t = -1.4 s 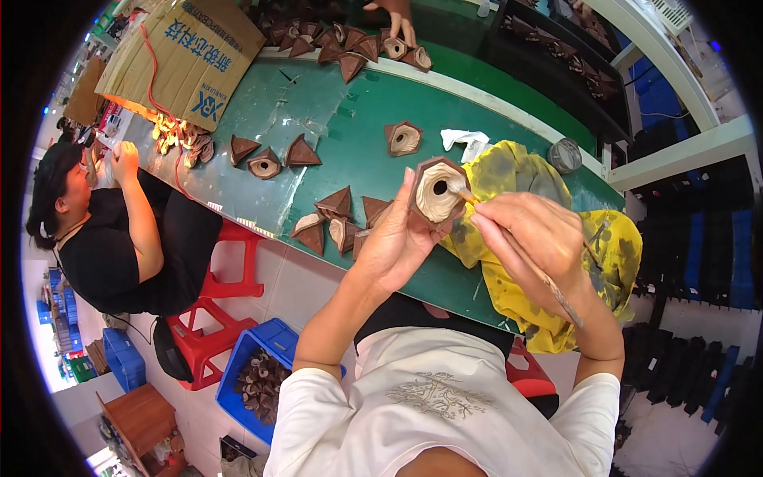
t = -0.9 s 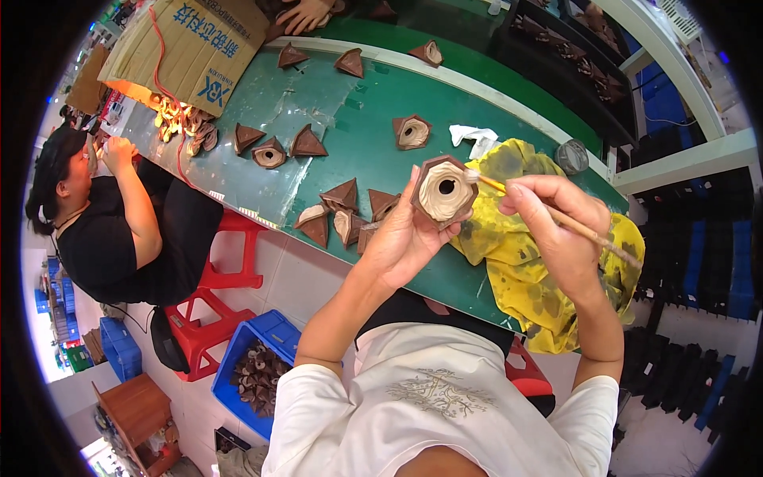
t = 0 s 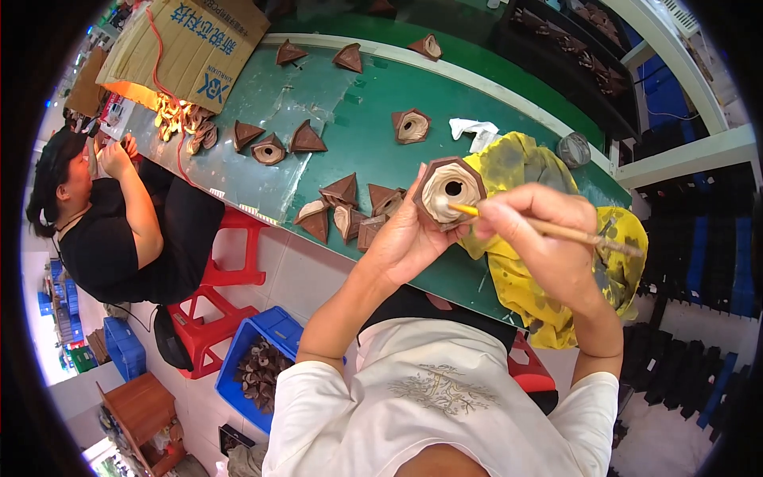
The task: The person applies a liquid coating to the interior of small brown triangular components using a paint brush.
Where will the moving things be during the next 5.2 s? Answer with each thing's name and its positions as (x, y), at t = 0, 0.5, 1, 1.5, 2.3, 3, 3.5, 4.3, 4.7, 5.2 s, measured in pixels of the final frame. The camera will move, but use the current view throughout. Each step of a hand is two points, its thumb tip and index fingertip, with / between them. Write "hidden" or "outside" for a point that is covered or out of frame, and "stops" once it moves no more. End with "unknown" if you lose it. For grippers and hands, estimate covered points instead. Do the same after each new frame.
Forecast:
wooden paint brush: (539, 227) (536, 226) (523, 245) (536, 227) (576, 212) (559, 205) (547, 198) (552, 192) (590, 178) (560, 194)
brown cone-shaped component: (451, 193) (453, 196) (455, 196) (457, 185) (418, 243) stops
brown cone-shaped component: (288, 52) (288, 52) (288, 52) (288, 52) (300, 47) (343, 21) (343, 21) (377, 52) (430, 104) (450, 140)
brown cone-shaped component: (348, 57) (348, 57) (348, 57) (348, 57) (348, 57) (373, 27) (390, 29) stops
left hand: (417, 166)/(459, 163) (419, 167)/(460, 166) (422, 168)/(462, 168) (427, 155)/(465, 159) (343, 68)/(283, 41) (382, 54)/(364, 22) (296, 70)/(284, 52) (394, 79)/(370, 36) (444, 147)/(427, 78) (459, 187)/(452, 106)
right hand: (479, 217)/(479, 211) (485, 210)/(483, 205) (476, 231)/(479, 219) (491, 207)/(493, 195) (547, 201)/(548, 197) (532, 198)/(531, 195) (519, 195)/(519, 187) (524, 189)/(525, 179) (552, 165)/(556, 147) (505, 171)/(509, 156)

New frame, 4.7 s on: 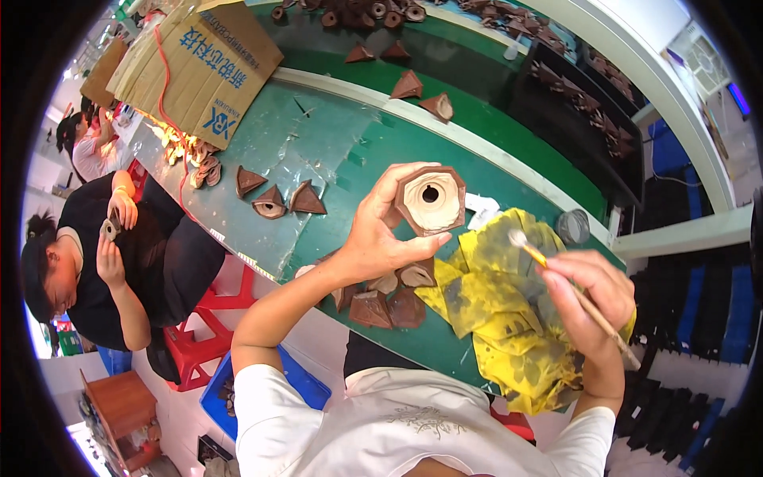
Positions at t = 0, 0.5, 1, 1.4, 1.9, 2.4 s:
wooden paint brush: (577, 297) (542, 319) (548, 316) (540, 315) (506, 336) (507, 342)
brown cone-shaped component: (432, 199) (447, 242) (453, 252) stops
left hand: (441, 241)/(432, 165) (451, 282)/(453, 204) (459, 288)/(461, 218) (463, 286)/(460, 212) (467, 290)/(466, 218) (462, 285)/(461, 217)
right hand: (544, 278)/(550, 264) (494, 290)/(500, 280) (503, 286)/(508, 275) (497, 277)/(503, 263) (466, 298)/(472, 287) (464, 309)/(471, 298)

